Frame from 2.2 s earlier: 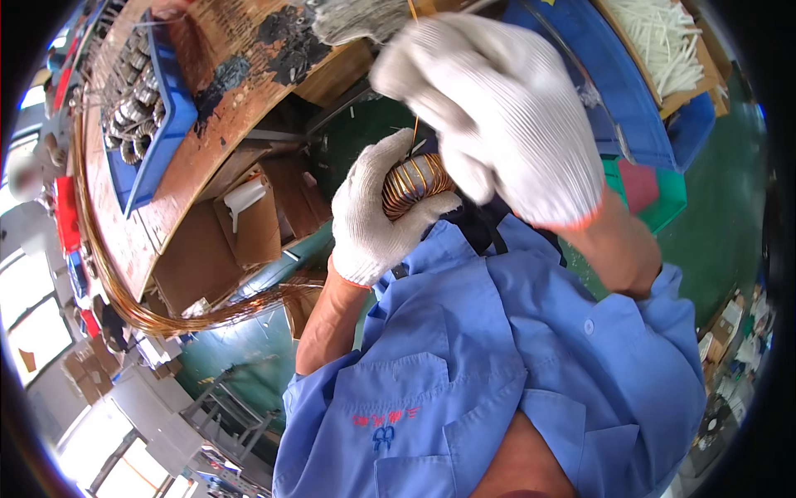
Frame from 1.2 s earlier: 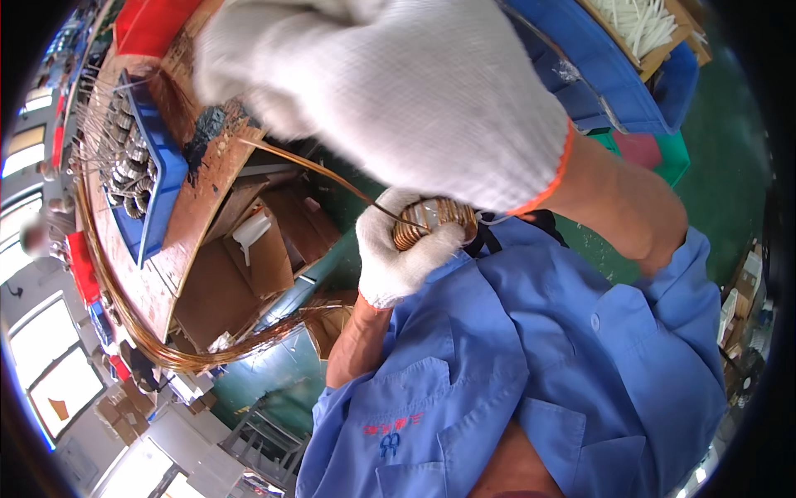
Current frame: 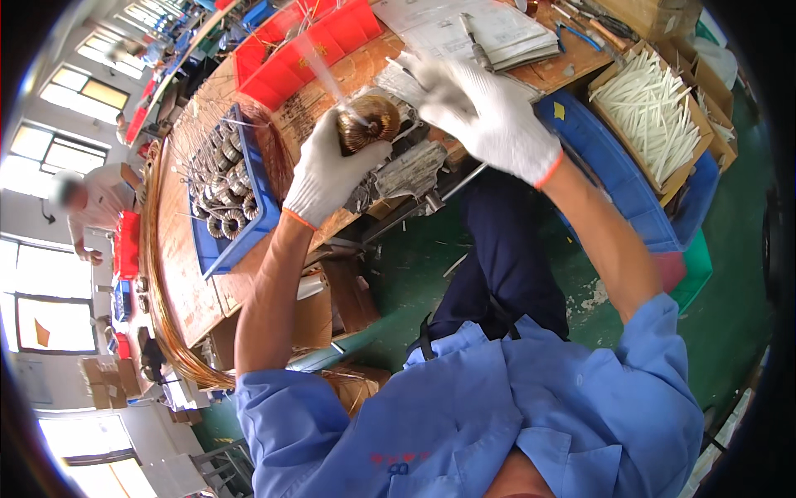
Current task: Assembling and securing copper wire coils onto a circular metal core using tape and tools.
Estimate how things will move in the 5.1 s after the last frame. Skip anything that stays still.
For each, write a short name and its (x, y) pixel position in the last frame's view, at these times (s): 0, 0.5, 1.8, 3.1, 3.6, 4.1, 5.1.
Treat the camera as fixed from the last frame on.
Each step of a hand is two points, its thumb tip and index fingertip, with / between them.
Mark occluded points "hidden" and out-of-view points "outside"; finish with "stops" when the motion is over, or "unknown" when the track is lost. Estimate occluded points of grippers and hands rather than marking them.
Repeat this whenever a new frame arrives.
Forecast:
copper-wound toroidal coil: (368, 124) (382, 142) stops
metal vise handle: (458, 187) (454, 195) (434, 209) (434, 197) stops
thin reddish wire: hidden hidden hidden (338, 207) (342, 204) (454, 255) (531, 207)
left hand: (386, 151)/(359, 119) (388, 173)/(369, 133) (374, 184)/(368, 171) (329, 169)/(330, 180) (332, 167)/(329, 177) (360, 236)/(359, 253) (463, 233)/(448, 175)
right hand: (424, 112)/(425, 81) (465, 195)/(474, 182) (463, 195)/(433, 217) (363, 238)/(351, 248) (371, 210)/(361, 224) (483, 298)/(473, 316) (571, 268)/(560, 259)

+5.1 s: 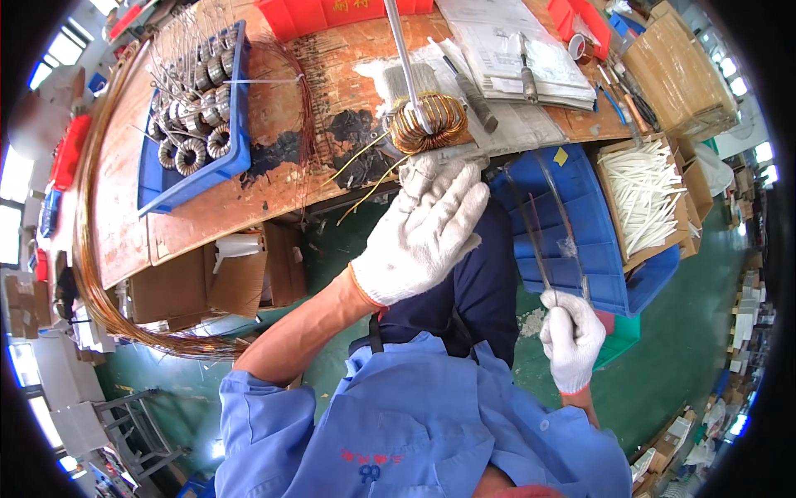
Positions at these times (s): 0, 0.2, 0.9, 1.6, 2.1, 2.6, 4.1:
thin reddish wire: (532, 243) (514, 214) (419, 116) (374, 136) (444, 158) (439, 91) (367, 116)
left hand: (464, 248)/(483, 189) (457, 247)/(475, 201) (396, 90)/(416, 107) (434, 163)/(420, 109) (407, 154)/(391, 121) (409, 156)/(396, 106) (421, 167)/(393, 115)
right hand: (554, 310)/(546, 300) (529, 284)/(522, 269) (468, 175)/(467, 173) (472, 169)/(462, 168) (485, 169)/(478, 164) (479, 73)/(478, 78) (377, 85)/(387, 81)

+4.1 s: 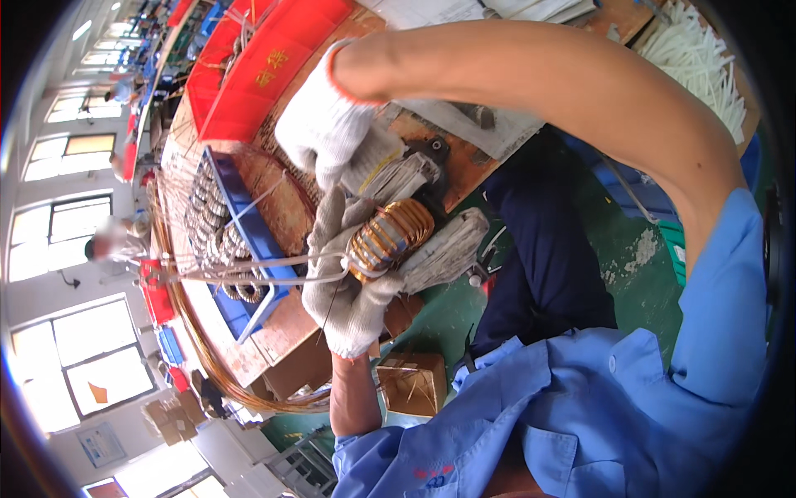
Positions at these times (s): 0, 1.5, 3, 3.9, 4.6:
copper-wound toroidal coil: (389, 238) (389, 238) (389, 238) (321, 341) (469, 363)
thin reddish wire: (338, 237) hidden hidden (389, 376) (522, 365)
gray-handled prying tool: (470, 112) (472, 299) (422, 97) hidden hidden
left hand: (406, 285)/(362, 216) (403, 282)/(357, 200) (424, 383)/(388, 338) (315, 358)/(296, 306) (476, 394)/(473, 307)
right hand: (332, 182)/(344, 159) (480, 328)/(479, 306) (490, 168)/(486, 153) (427, 395)/(416, 355) (585, 344)/(561, 344)

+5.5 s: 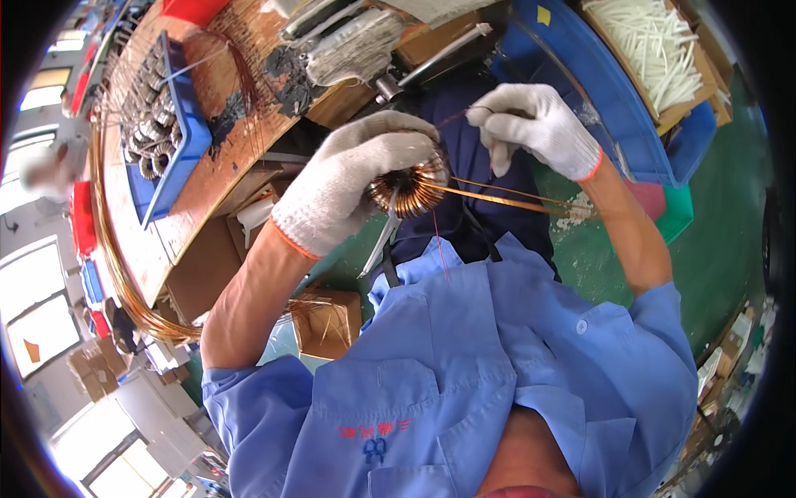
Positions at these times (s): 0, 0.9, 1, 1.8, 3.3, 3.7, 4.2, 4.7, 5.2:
copper-wound toroidal coil: (409, 182) (435, 152) (434, 152) (440, 154) (432, 173) (437, 168) (435, 165) (387, 173) (214, 97)
metal vise handle: (438, 56) (438, 56) (438, 56) (438, 56) (438, 56) (438, 56) (438, 56) (438, 56) (428, 71)
thin reddish wire: (450, 118) (445, 95) (444, 97) (433, 121) (478, 165) (482, 160) (479, 151) (420, 119) hidden
left hand: (416, 141)/(433, 136) (426, 113)/(446, 103) (423, 114)/(444, 104) (447, 161)/(422, 127) (438, 188)/(417, 128) (444, 184)/(437, 135) (450, 177)/(430, 127) (380, 156)/(391, 128) (204, 75)/(226, 56)
right hand: (488, 120)/(472, 121) (449, 123)/(432, 96) (455, 122)/(438, 94) (460, 192)/(457, 176) (509, 138)/(508, 134) (511, 129)/(514, 130) (502, 116)/(505, 115) (459, 145)/(455, 131) outside

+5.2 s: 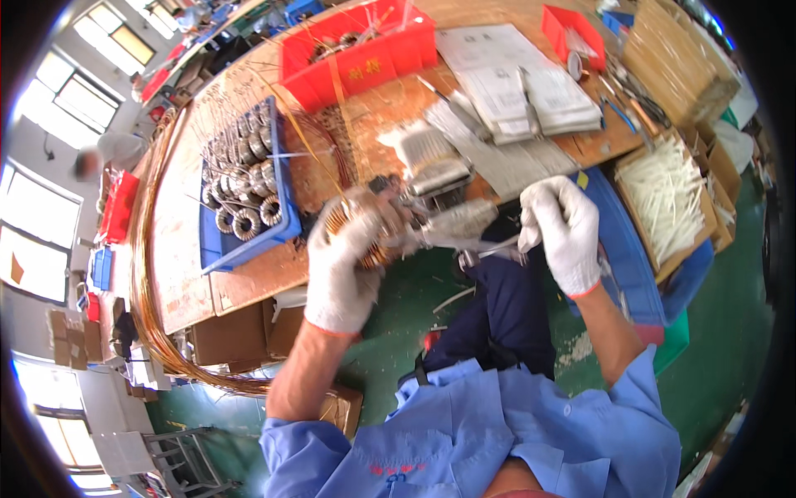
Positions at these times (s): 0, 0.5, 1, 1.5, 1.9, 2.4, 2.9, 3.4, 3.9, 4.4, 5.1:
copper-wound toroidal coil: (363, 228) (304, 6) (390, 12) hidden hidden hidden hidden hidden hidden hidden hidden
silver toroidal core with partial winding: (246, 224) (246, 224) (246, 224) (246, 224) (256, 217) (210, 203) (456, 168) (450, 174) (420, 187) (428, 192) (429, 190)
metal vise handle: (500, 247) (447, 257) (458, 254) (471, 251) (479, 249) (479, 249) (465, 261) (492, 253) (500, 246) (494, 249) (445, 264)
left hand: (368, 212)/(374, 195) outside outside (220, 97)/(231, 112) (259, 223)/(248, 223) (211, 202)/(200, 190) (443, 176)/(446, 143) (440, 187)/(448, 159) (415, 191)/(411, 161) (423, 196)/(414, 166) (455, 280)/(437, 274)
right hand: (536, 190)/(529, 200) (453, 227)/(454, 209) (455, 237)/(455, 214) (475, 195)/(473, 197) (472, 181)/(469, 180) (466, 181)/(468, 179) (443, 270)/(442, 260) (508, 248)/(510, 239) (514, 244)/(520, 236) (517, 242)/(523, 233) (455, 316)/(451, 313)

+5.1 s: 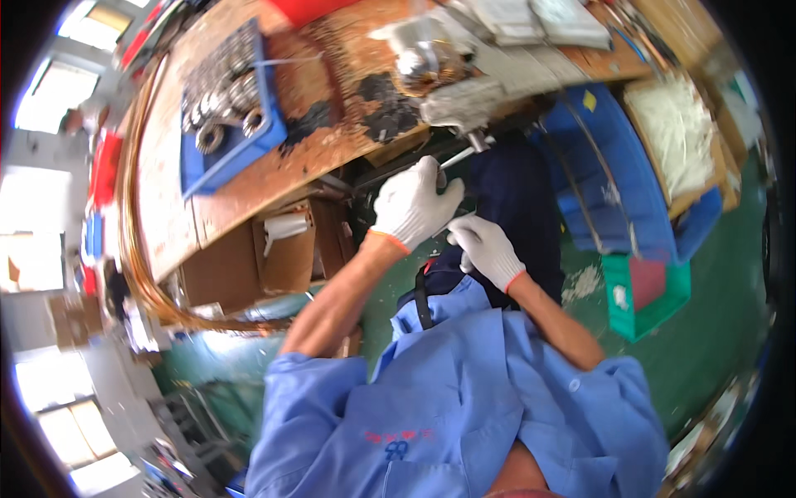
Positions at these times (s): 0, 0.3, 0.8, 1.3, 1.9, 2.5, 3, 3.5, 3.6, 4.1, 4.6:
long thick copper wire: hidden hidden (224, 338) (215, 336) (203, 296) (312, 195) (306, 244) (354, 228) (342, 260) hidden hidden
left hand: (456, 185)/(436, 180) (394, 184)/(381, 177) (224, 320)/(223, 331) (225, 330)/(230, 331) (236, 307)/(238, 312) (277, 174)/(300, 148) (300, 231)/(292, 206) (340, 362)/(317, 363) (362, 357)/(341, 346) (412, 179)/(500, 112) unknown
right hand: (458, 231)/(453, 229) (486, 235)/(479, 236) (488, 231)/(480, 232) (474, 241)/(469, 243) (454, 257)/(453, 256) (389, 270)/(362, 274) (365, 294)/(363, 302) (396, 280)/(385, 294) (390, 297)/(378, 310) (545, 239)/(506, 244) outside

